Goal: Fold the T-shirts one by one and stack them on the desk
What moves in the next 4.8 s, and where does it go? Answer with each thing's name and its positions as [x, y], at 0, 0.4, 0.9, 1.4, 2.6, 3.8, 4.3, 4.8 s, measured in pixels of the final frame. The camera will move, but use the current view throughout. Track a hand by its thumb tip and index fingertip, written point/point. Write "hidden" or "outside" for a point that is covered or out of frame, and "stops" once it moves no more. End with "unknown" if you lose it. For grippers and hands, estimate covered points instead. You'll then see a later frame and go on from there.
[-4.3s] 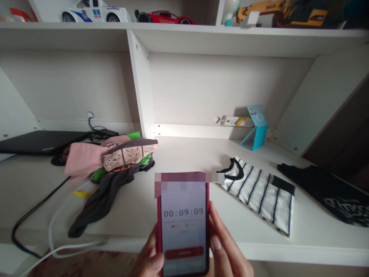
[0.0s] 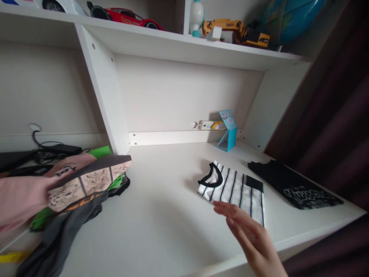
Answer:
black-and-white striped T-shirt: [234, 192] [234, 192] [234, 192] [208, 191] [225, 193] hidden [320, 167] [320, 167]
dark grey printed T-shirt: [78, 196] [78, 196] [78, 196] [78, 196] [78, 196] [78, 196] [102, 179] [105, 180]
right hand: [228, 226]/[219, 215] [242, 213]/[233, 204] [256, 198]/[248, 190] [223, 195]/[219, 185] [244, 186]/[240, 182] unknown

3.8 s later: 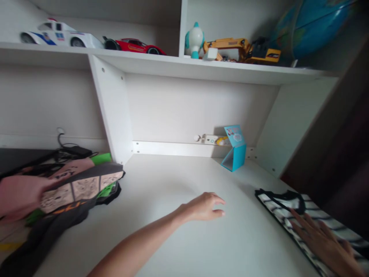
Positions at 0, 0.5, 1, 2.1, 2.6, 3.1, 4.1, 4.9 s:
dark grey printed T-shirt: [69, 200] [84, 190] [92, 189] [168, 226] [204, 253] [180, 253] [201, 215] [188, 217]
left hand: [224, 214]/[227, 204] [106, 168]/[104, 169] [101, 167]/[100, 169] [192, 211]/[197, 210] [198, 249]/[189, 242] [166, 224]/[157, 213] [163, 174]/[168, 174] [180, 184]/[178, 180]

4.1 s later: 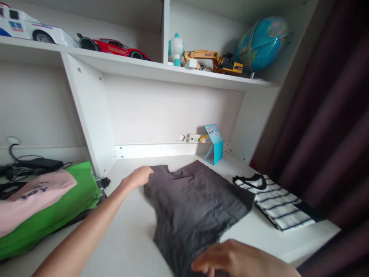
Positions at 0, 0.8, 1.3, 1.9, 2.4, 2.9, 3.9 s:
dark grey printed T-shirt: [193, 208] [180, 213] stops
left hand: [154, 176]/[159, 176] [171, 183]/[169, 180] unknown
right hand: [207, 269]/[194, 262] [195, 224]/[188, 212] [193, 211]/[194, 197] [194, 213]/[194, 198] [189, 175]/[191, 168] [190, 175]/[192, 168] unknown

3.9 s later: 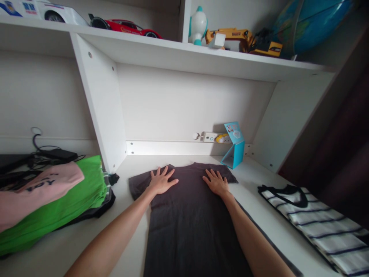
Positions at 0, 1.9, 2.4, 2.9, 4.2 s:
dark grey printed T-shirt: [190, 219] [191, 213] [193, 214] [197, 216] [205, 217]
left hand: [178, 180]/[174, 170] [148, 174]/[148, 171] unknown

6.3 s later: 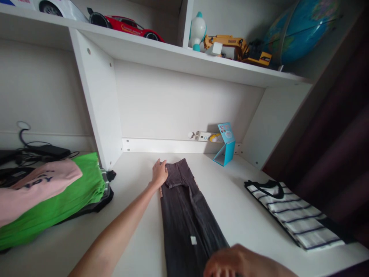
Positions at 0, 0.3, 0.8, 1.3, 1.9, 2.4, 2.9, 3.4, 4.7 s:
dark grey printed T-shirt: [187, 215] [182, 210] [182, 210] [182, 210] [182, 210] [182, 210] [182, 210] [185, 233] [185, 175]
left hand: [166, 168]/[168, 161] [194, 177]/[188, 166] [195, 173]/[188, 162] [192, 171]/[185, 162] [191, 195]/[184, 181] outside/[182, 269] outside outside [165, 156]/[166, 154]
right hand: outside [192, 222]/[192, 201] [188, 255]/[189, 220] [190, 257]/[190, 220] [191, 261]/[190, 225] [192, 261]/[191, 226] outside/[215, 273] outside [200, 156]/[203, 156]

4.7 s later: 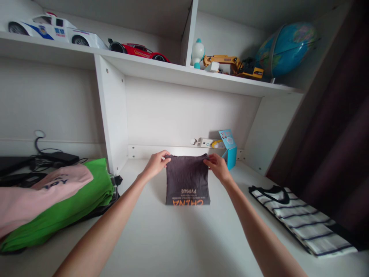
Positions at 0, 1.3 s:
dark grey printed T-shirt: [188, 182] [192, 223]
left hand: [170, 160]/[171, 158] [187, 211]/[183, 194]
right hand: [203, 160]/[206, 160] [197, 218]/[200, 200]

